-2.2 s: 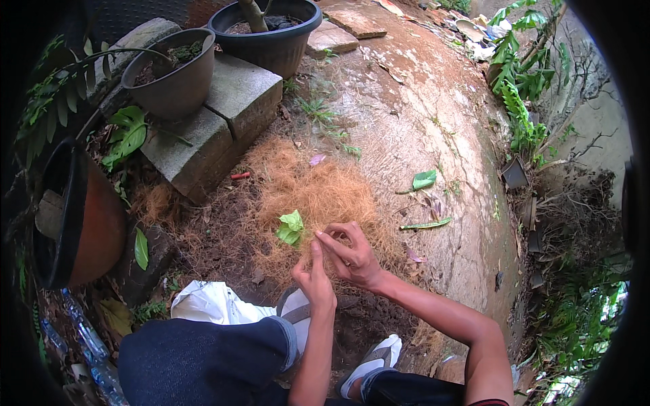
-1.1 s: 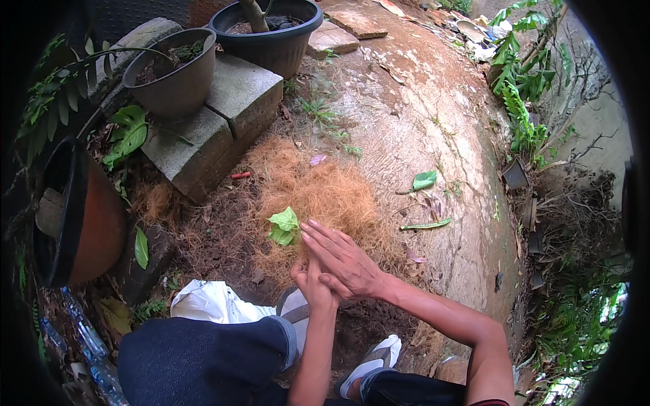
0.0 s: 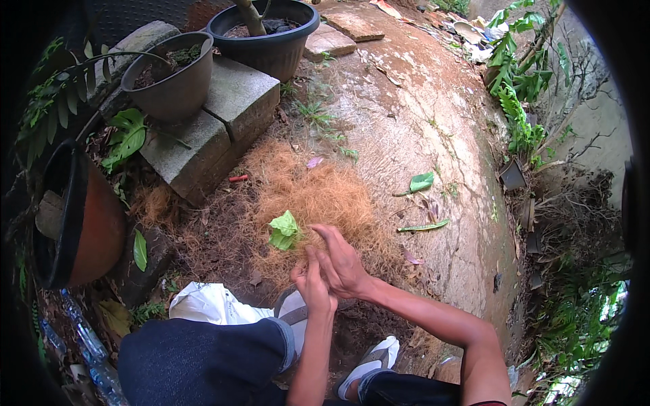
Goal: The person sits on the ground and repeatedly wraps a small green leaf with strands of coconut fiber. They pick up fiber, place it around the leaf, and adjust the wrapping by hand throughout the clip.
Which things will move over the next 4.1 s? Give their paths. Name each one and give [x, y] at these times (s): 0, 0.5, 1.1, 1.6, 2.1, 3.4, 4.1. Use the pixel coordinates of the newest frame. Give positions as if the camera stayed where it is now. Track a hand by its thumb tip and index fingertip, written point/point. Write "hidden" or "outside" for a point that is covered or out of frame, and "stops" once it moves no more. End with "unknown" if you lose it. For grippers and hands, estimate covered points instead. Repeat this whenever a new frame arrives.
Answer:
leafy seedling with coconut fiber root ball: [296, 235] [286, 233] [308, 221] [307, 221] [306, 223] [308, 227] [309, 230]
left hand: [308, 252]/[310, 252] [297, 247]/[301, 245] [305, 252]/[301, 241] [335, 248]/[323, 228] [327, 245]/[313, 227] [322, 248]/[325, 236] [322, 248]/[327, 241]
right hand: [319, 250]/[315, 225] [305, 246]/[303, 225] [325, 232]/[328, 212] [324, 240]/[329, 214] [322, 239]/[327, 215] [327, 238]/[326, 221] [329, 239]/[330, 226]

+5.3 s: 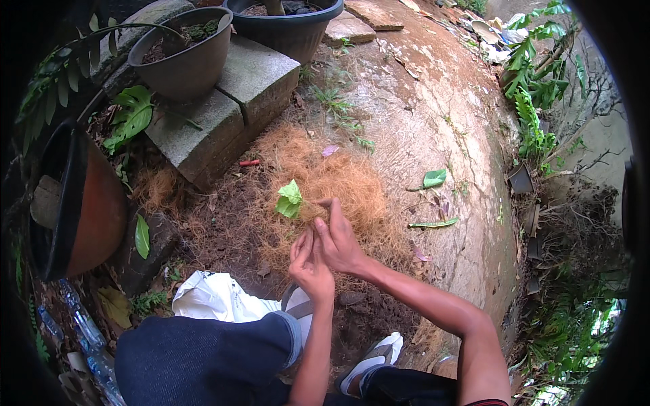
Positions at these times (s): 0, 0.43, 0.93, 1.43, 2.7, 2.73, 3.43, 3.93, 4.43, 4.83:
leafy seedling with coconut fiber root ball: [302, 207] [303, 209] [328, 197] [325, 207] [285, 235] [283, 235] [282, 246] [285, 243] [293, 238] [287, 237]
left hand: [320, 240]/[312, 227] [319, 243]/[309, 231] [312, 251]/[302, 231] [337, 238]/[324, 222] [302, 246]/[292, 242] [301, 245]/[290, 241] [308, 249]/[289, 247] [306, 244]/[302, 241] [310, 240]/[306, 236] [303, 239]/[300, 235]
right hand: [317, 217]/[320, 203] [319, 218]/[322, 204] [340, 207]/[346, 194] [339, 221]/[344, 205] [299, 223]/[305, 222] [306, 215]/[308, 215] [303, 277]/[314, 240] [329, 238]/[314, 242] [338, 227]/[321, 234] [334, 227]/[320, 230]

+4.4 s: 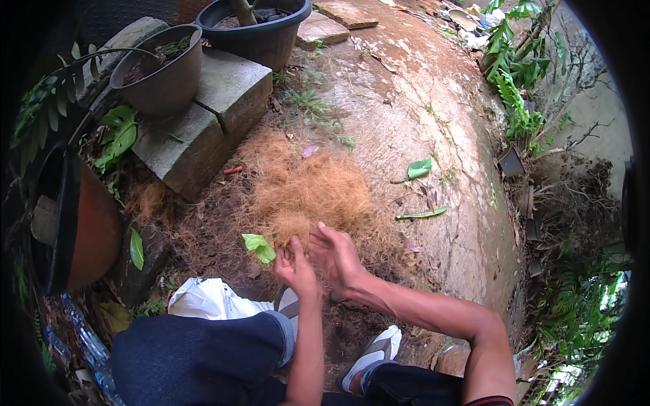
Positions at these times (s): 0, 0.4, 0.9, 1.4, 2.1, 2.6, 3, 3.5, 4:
leafy seedling with coconut fiber root ball: [277, 238] [271, 237] [275, 236] [283, 233] [291, 229] [293, 228] [291, 227] [290, 224] [294, 222]
left hand: [293, 238]/[289, 235] [286, 237]/[283, 234] [288, 235]/[284, 236] [305, 239]/[295, 231] [310, 241]/[304, 232] stops
right hand: [318, 223]/[304, 231] [312, 222]/[302, 228] [343, 229]/[337, 213] [318, 248]/[317, 214] [340, 220]/[331, 220] [329, 231]/[327, 207] [325, 249]/[323, 213] [327, 246]/[324, 210] [322, 270]/[307, 229]

